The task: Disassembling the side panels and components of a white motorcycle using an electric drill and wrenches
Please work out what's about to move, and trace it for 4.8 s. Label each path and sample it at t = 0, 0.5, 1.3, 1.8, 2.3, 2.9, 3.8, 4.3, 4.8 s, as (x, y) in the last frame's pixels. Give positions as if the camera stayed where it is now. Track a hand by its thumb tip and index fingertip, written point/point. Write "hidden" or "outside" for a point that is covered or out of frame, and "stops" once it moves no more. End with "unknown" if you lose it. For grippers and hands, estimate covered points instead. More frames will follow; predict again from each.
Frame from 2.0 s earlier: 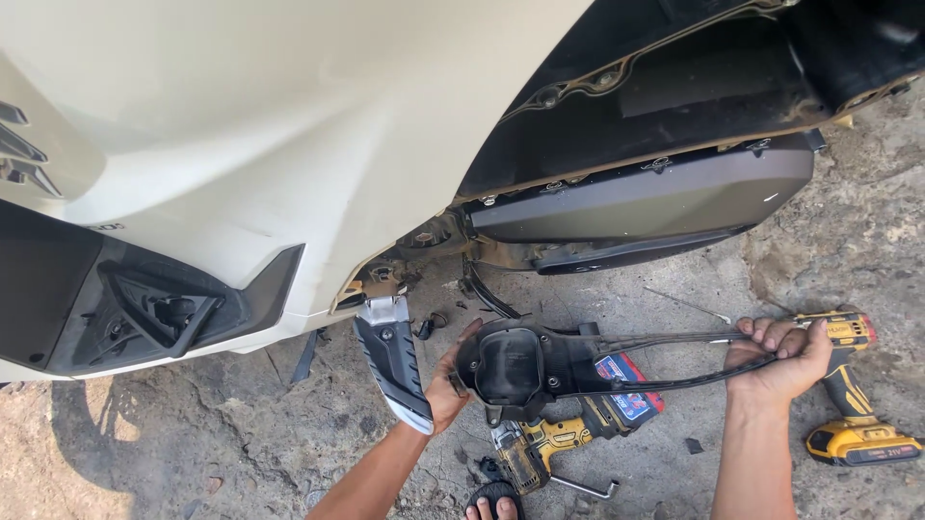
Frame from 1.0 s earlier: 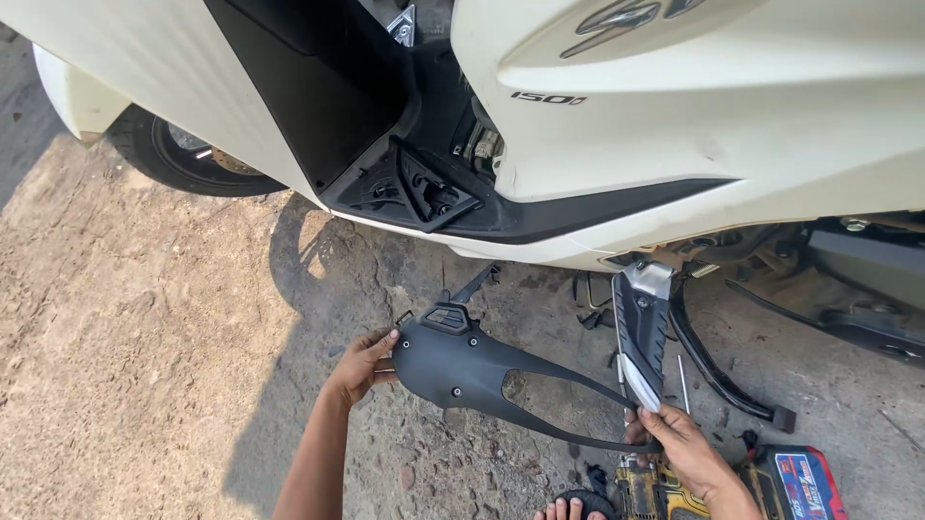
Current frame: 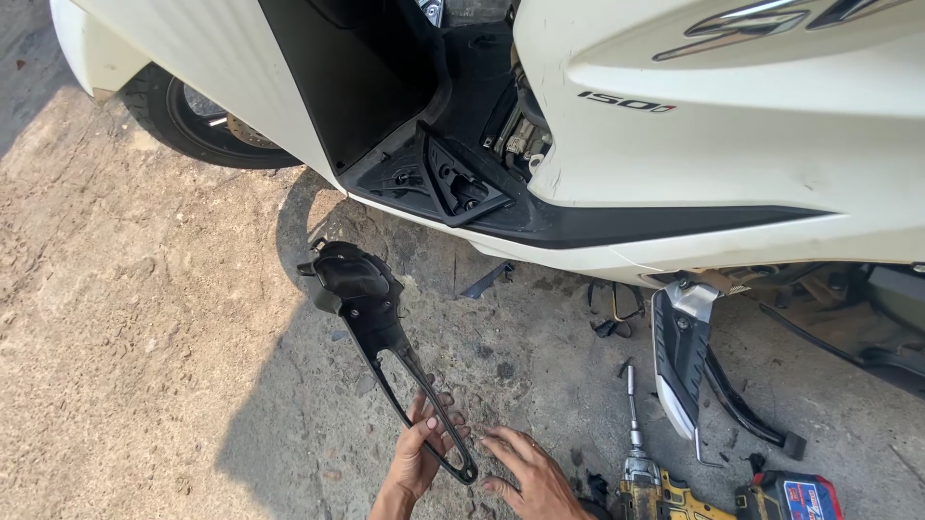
black plastic cover with long open loop: (379, 332) (421, 148) (472, 182) stops
worn yellow impact wrench with red and black battery: (694, 503) (694, 503) (688, 499) (690, 508) (703, 484) (678, 434) (657, 434) (676, 458) (660, 488)
left hand: (435, 420)/(428, 385) (405, 251)/(338, 214) (483, 295)/(481, 290) (633, 376)/(621, 361) (656, 333)/(659, 330) (689, 319)/(677, 298) (645, 295)/(659, 293) (645, 314)/(673, 308) (640, 332)/(653, 339)
right hand: (482, 482)/(482, 440) (532, 452)/(528, 433) (704, 512)/(666, 464) (697, 506)/(673, 466) (683, 472)/(696, 435) (638, 423)/(659, 395) (614, 423)/(630, 407) (631, 452)/(646, 417) (623, 482)/(628, 454)

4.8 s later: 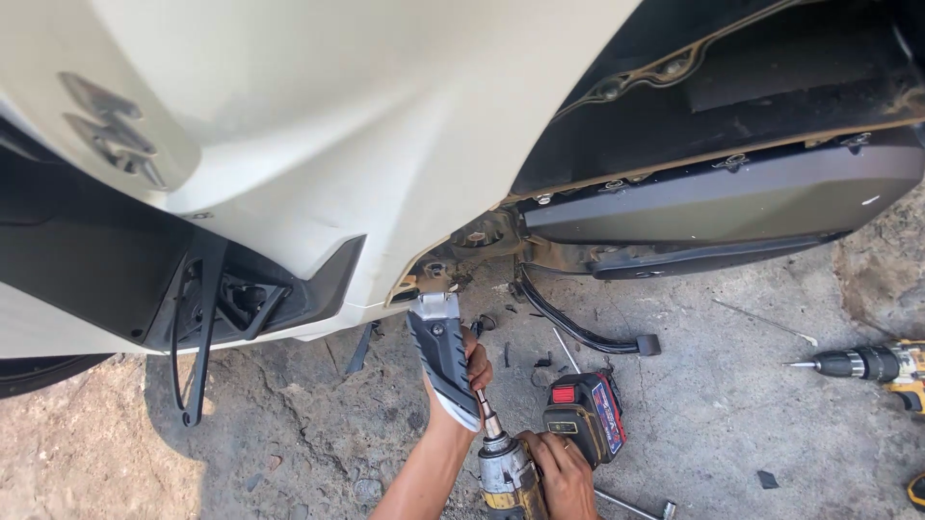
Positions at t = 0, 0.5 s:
worn yellow impact wrench with red and black battery: (528, 462) (491, 475)
left hand: (445, 337)/(460, 336) (372, 359)/(392, 348)
right hand: (531, 462)/(523, 435) (507, 473)/(501, 450)

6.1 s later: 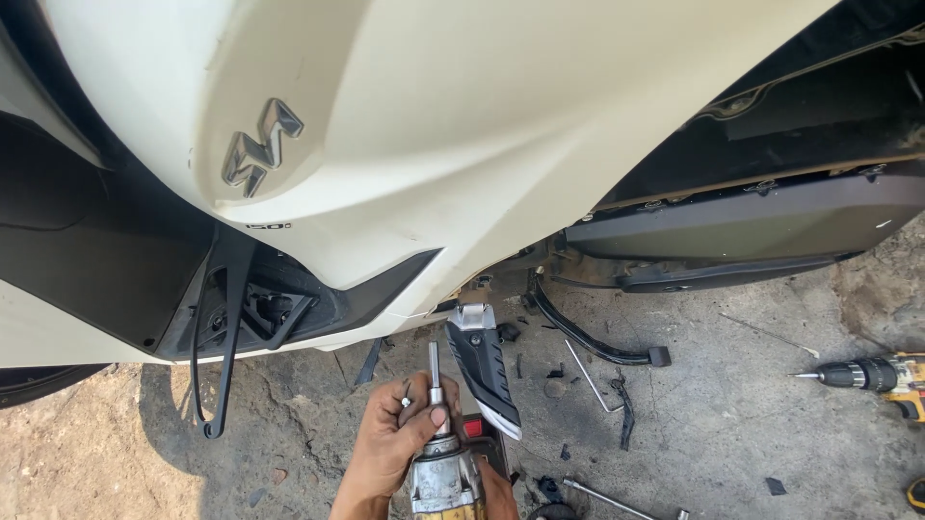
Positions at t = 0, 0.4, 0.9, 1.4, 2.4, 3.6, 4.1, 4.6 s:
worn yellow impact wrench with red and black battery: (448, 481) (476, 480) (529, 471) (539, 453) (552, 464) (543, 494) (550, 463) (534, 442)
small silver bolt: (406, 400) (360, 369) (309, 336) (265, 307) hidden hidden hidden hidden
left hand: (444, 418)/(405, 425) (407, 403)/(413, 426) (345, 370)/(345, 354) (286, 310)/(256, 306) (486, 356)/(479, 342) (422, 379)/(444, 366) (483, 284)/(504, 303) (507, 318)/(481, 271)
right hand: (464, 486)/(454, 459) (487, 473)/(477, 447) (540, 460)/(527, 439) (531, 446)/(520, 436) (533, 516)/(537, 458) (528, 504)/(533, 469) unknown

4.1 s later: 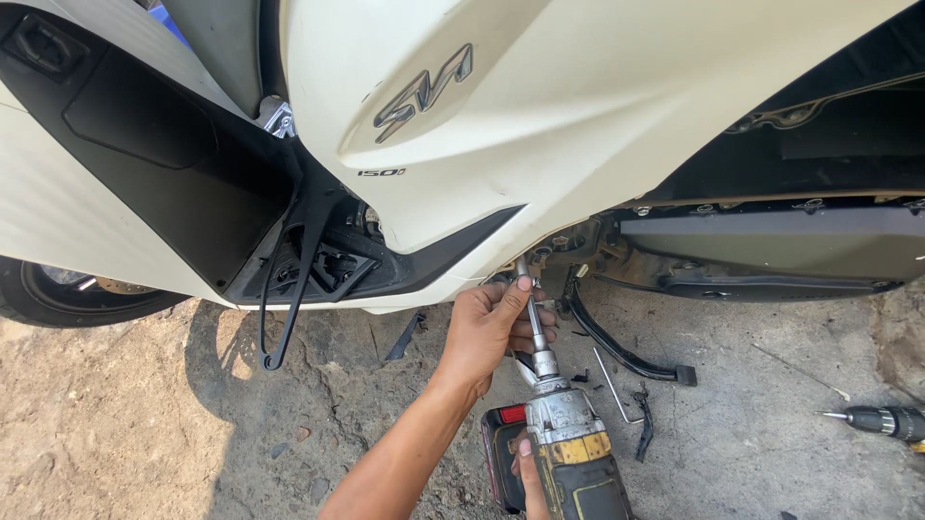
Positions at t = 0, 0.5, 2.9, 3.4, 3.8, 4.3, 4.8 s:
worn yellow impact wrench with red and black battery: (564, 448) (554, 421) (508, 397) (522, 392) (510, 402) (458, 464) (498, 487)
left hand: (521, 278)/(537, 300) (543, 307)/(522, 265) (551, 405)/(501, 326) (539, 368)/(507, 299) (530, 384)/(504, 325) (435, 408)/(452, 406) (513, 412)/(527, 414)

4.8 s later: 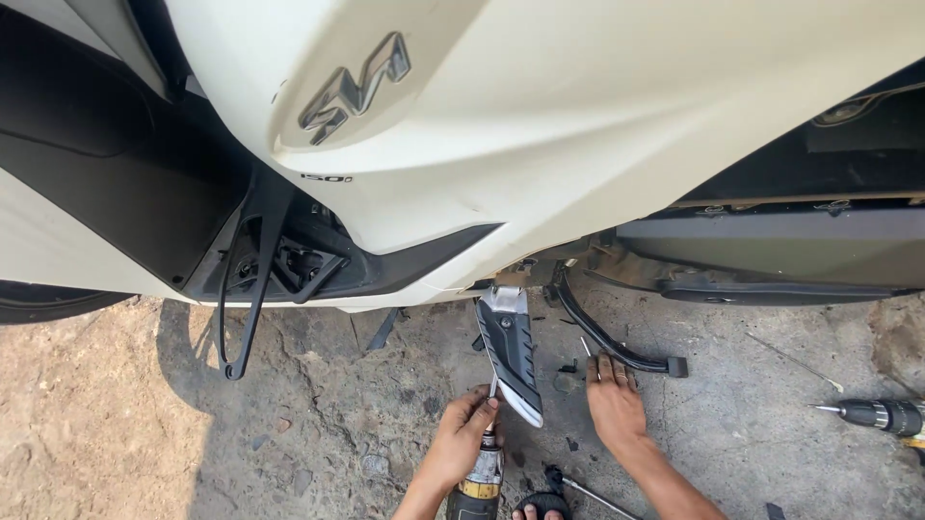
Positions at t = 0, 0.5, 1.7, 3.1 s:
curved black rubber strip: (651, 435) (616, 447) (661, 451) (661, 451)
silver deep socket: hidden hidden (554, 398) (488, 351)
left hand: (494, 404)/(509, 404) (513, 404)/(529, 407) (515, 412)/(526, 415) (482, 412)/(487, 364)
right hand: (613, 386)/(600, 357) (631, 403)/(622, 369) (572, 386)/(564, 378) (509, 448)/(493, 405)

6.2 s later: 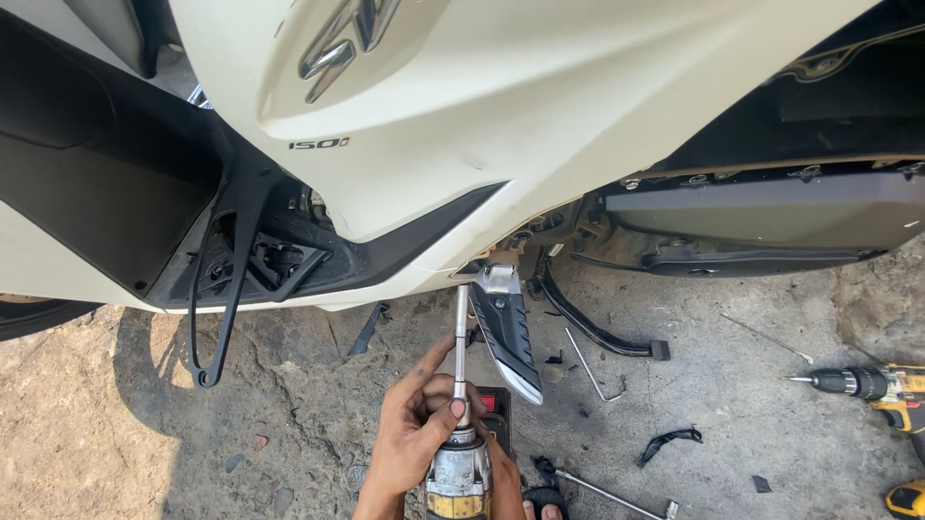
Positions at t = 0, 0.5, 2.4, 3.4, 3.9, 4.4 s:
worn yellow impact wrench with red and black battery: (461, 474) (426, 474) (441, 493) (281, 409) (275, 413) (274, 414)
yellow cordless drill with black chuck: (899, 399) (899, 399) (899, 399) (899, 399) (518, 386) (396, 384)
L-shaped chrome socket wrench: (614, 498) (614, 498) (750, 429) (579, 405) (504, 395) (454, 372)
thin silver hex key: (587, 367) (587, 367) (698, 412) (572, 397) (517, 390) (471, 360)
silver deep socket: (462, 308) (369, 351) (353, 446) (376, 378) (366, 383) (371, 386)
left hand: (460, 408)/(454, 339) (391, 415)/(370, 375) (401, 491)/(360, 462) (308, 403)/(308, 376) (309, 413)/(288, 371) (437, 456)/(438, 440)

